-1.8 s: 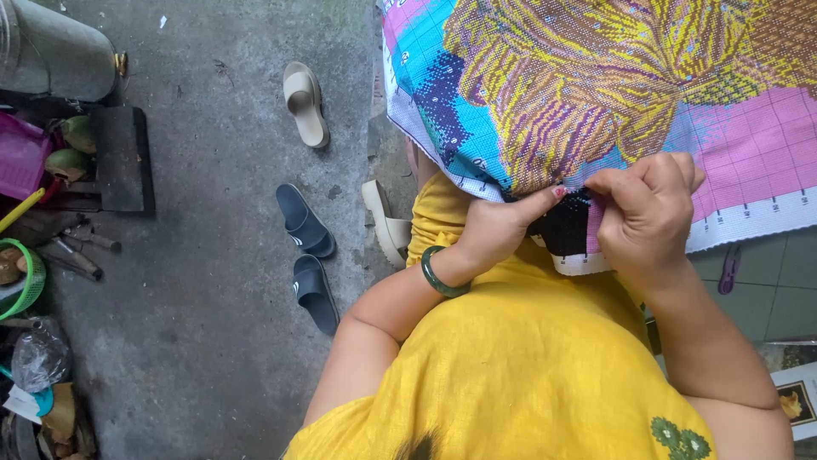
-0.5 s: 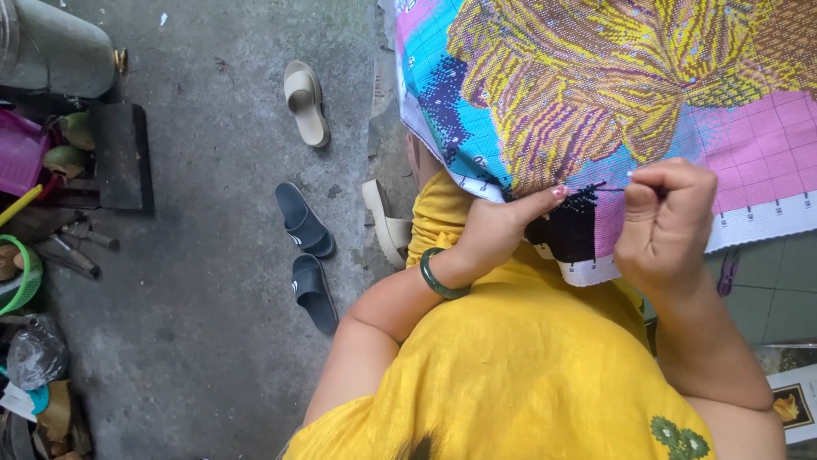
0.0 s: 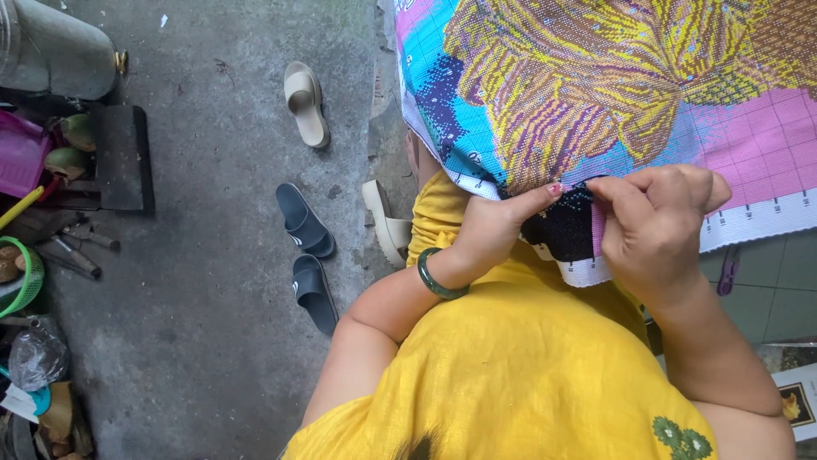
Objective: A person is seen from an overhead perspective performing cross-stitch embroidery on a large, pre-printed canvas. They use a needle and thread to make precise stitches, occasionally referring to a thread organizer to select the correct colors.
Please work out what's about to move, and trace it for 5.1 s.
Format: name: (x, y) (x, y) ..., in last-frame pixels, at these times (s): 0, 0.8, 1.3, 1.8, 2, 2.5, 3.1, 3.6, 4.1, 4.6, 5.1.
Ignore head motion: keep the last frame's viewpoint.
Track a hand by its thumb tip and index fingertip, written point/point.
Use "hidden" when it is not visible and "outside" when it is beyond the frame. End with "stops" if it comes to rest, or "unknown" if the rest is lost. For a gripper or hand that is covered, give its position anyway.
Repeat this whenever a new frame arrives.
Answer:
needle with black thread: (585, 185) (578, 187) (581, 191) (583, 186) (574, 187) (628, 214) (586, 190) stops
left hand: (560, 190)/(552, 159) (560, 196)/(557, 167) (567, 198)/(563, 173) (566, 198)/(567, 178) (571, 197)/(569, 175) (556, 207)/(562, 192) (562, 198)/(561, 183) (563, 197)/(559, 173) (563, 199)/(559, 171) (563, 197)/(553, 170) (568, 201)/(567, 177)
right hand: (623, 187)/(591, 187) (615, 189)/(585, 189) (611, 174)/(588, 185) (608, 176)/(592, 180) (585, 192)/(578, 191) (661, 219)/(643, 232) (610, 189)/(593, 193) (607, 187)/(589, 192) (612, 189)/(587, 190) (615, 180)/(588, 188) (608, 185)/(591, 185)

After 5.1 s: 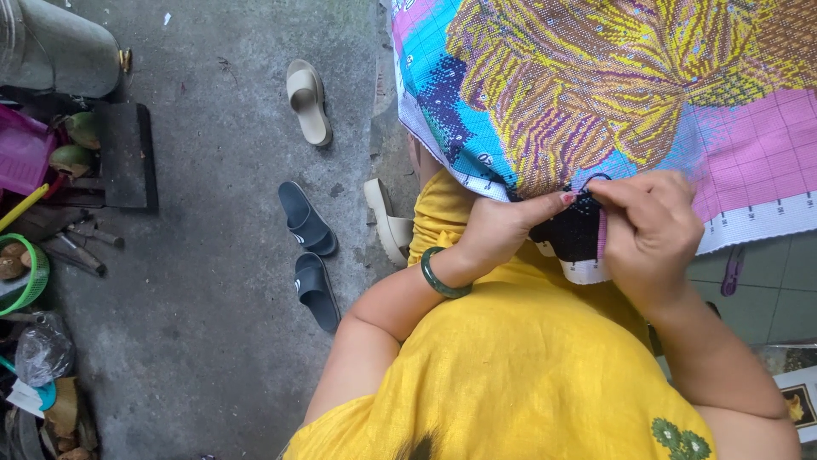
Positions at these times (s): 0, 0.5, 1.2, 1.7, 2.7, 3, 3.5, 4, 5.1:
needle with black thread: (583, 190) (565, 201) (613, 195) (589, 192) (583, 195) (587, 196) (587, 197) (577, 201) (649, 206)
left hand: (571, 200)/(570, 177) (564, 201)/(560, 176) (566, 200)/(563, 175) (569, 202)/(566, 179) (569, 205)/(565, 176) (568, 201)/(565, 177) (569, 197)/(560, 160) (574, 203)/(568, 172) (553, 218)/(570, 198)
right hand: (611, 184)/(594, 185) (583, 191)/(573, 196) (630, 194)/(630, 194) (615, 193)/(595, 193) (616, 199)/(592, 196) (631, 192)/(594, 194) (619, 195)/(596, 193) (589, 194)/(584, 205) (665, 194)/(677, 205)

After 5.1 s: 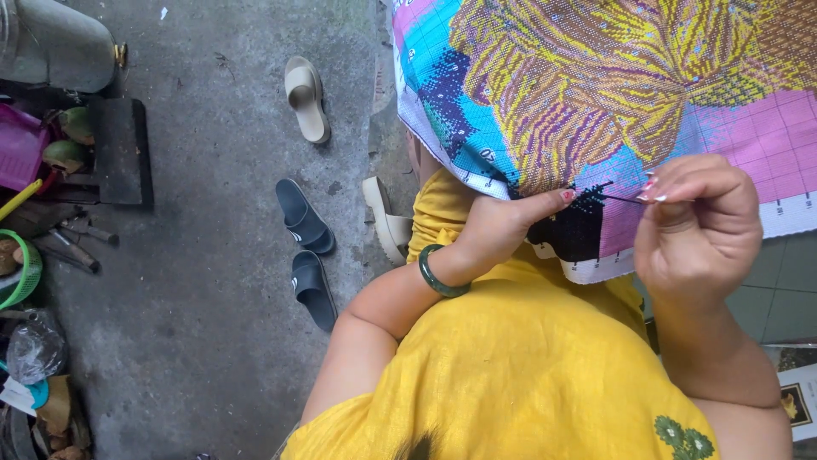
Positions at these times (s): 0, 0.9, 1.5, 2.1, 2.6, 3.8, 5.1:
colorful printed cross-stitch canvas: (610, 112) (604, 116) (607, 116) (593, 106) stops
needle with black thread: (648, 202) (607, 220) (623, 162) (576, 169) (561, 164) (540, 155) (537, 159)
left hand: (552, 215)/(569, 194) (569, 196)/(563, 171) (530, 184)/(520, 159) (539, 187)/(543, 161) (550, 166)/(534, 177) (518, 165)/(531, 163) (522, 162)/(521, 155)
right hand: (664, 190)/(676, 200) (627, 203)/(627, 233) (646, 145)/(661, 145) (575, 160)/(587, 165) (560, 157)/(574, 161) (543, 151)/(551, 161) (544, 151)/(555, 158)

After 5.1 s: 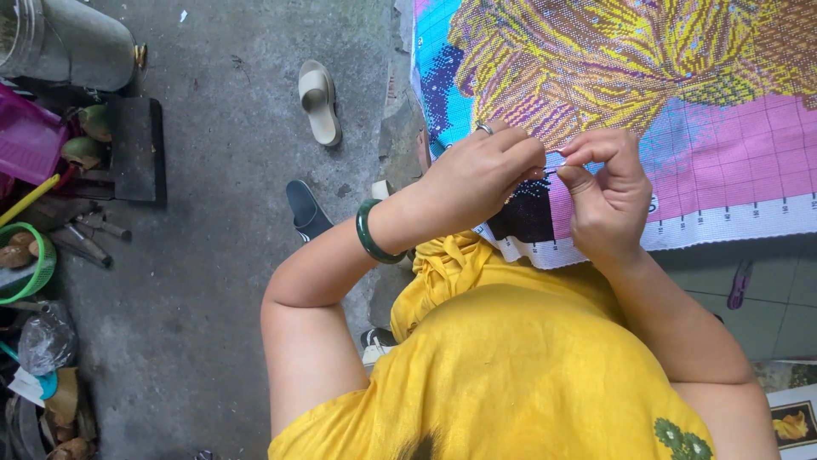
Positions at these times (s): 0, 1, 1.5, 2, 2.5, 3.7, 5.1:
colorful printed cross-stitch canvas: (613, 114) (613, 114) (602, 117) (599, 120) (596, 124) stops
needle with black thread: (554, 166) (574, 181) (560, 213) (550, 226) (577, 184) (558, 193) (558, 193)
left hand: (538, 169)/(537, 161) (538, 229)/(533, 228) (479, 204)/(455, 186) (505, 187)/(504, 166) (534, 194)/(535, 173) (535, 198)/(531, 173) (542, 194)/(532, 169)
right hand: (561, 158)/(572, 165) (582, 166)/(600, 165) (563, 213)/(569, 209) (564, 224)/(557, 226) (610, 183)/(588, 184) (585, 199)/(562, 196) (591, 191)/(566, 193)

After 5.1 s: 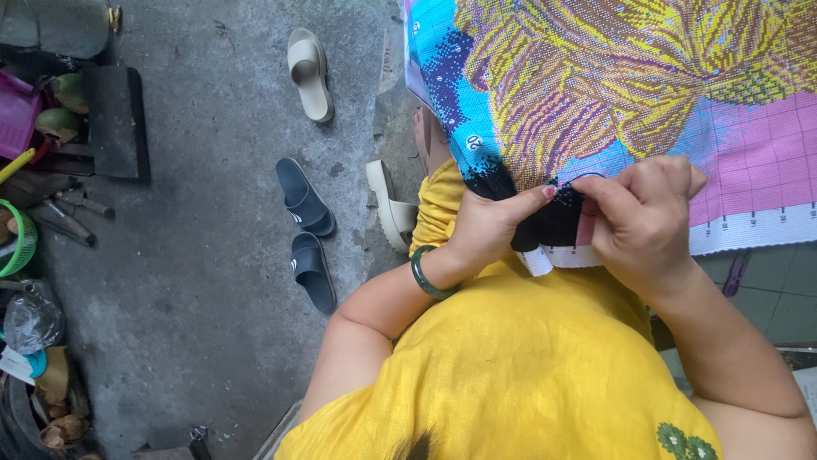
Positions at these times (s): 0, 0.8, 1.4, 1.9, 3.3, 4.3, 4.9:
needle with black thread: (569, 185) (583, 181) (586, 206) (640, 217) (580, 190) stops
left hand: (553, 187)/(544, 159) (565, 190)/(559, 161) (573, 205)/(563, 167) (565, 202)/(554, 168) (561, 194)/(549, 161) (564, 192)/(556, 160) (568, 196)/(556, 157)
right hand: (606, 184)/(578, 187) (598, 182)/(600, 172) (607, 209)/(588, 226) (670, 212)/(664, 226) (619, 200)/(584, 191) (610, 182)/(593, 188) (621, 204)/(615, 228)

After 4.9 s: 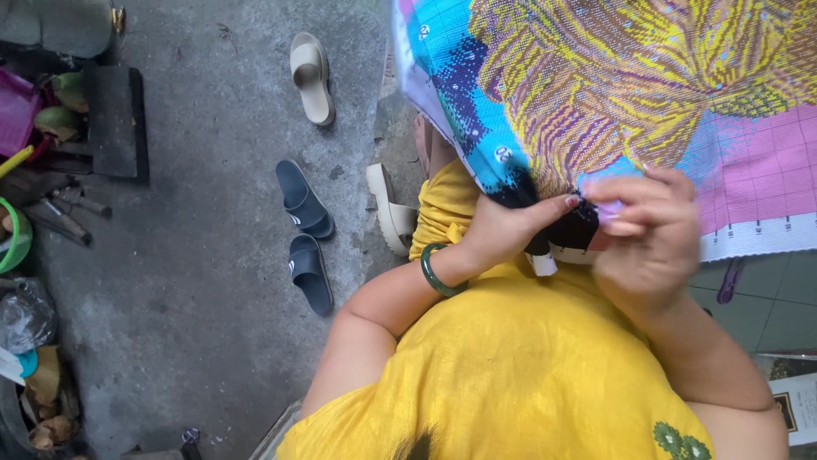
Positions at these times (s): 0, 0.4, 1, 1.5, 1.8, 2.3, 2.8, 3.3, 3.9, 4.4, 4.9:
needle with black thread: (582, 194) (646, 164) (633, 166) (608, 164) (583, 170) (570, 176) (560, 179) (562, 177) (557, 169) (558, 162) (569, 163)
left hand: (572, 198)/(560, 160) (564, 193)/(550, 153) (544, 200)/(535, 166) (498, 226)/(494, 212) (519, 201)/(514, 181) (567, 174)/(553, 177) (554, 180)/(538, 178) (551, 185)/(540, 190) (542, 173)/(543, 177) (522, 164)/(548, 162) (548, 168)/(571, 153)
right hand: (624, 207)/(618, 230) (670, 152)/(673, 158) (666, 153)/(664, 163) (626, 149)/(627, 164) (595, 157)/(597, 168) (578, 158)/(579, 175) (570, 157)/(570, 181) (574, 155)/(574, 174) (577, 145)/(572, 164) (567, 156)/(567, 166) (580, 154)/(586, 158)

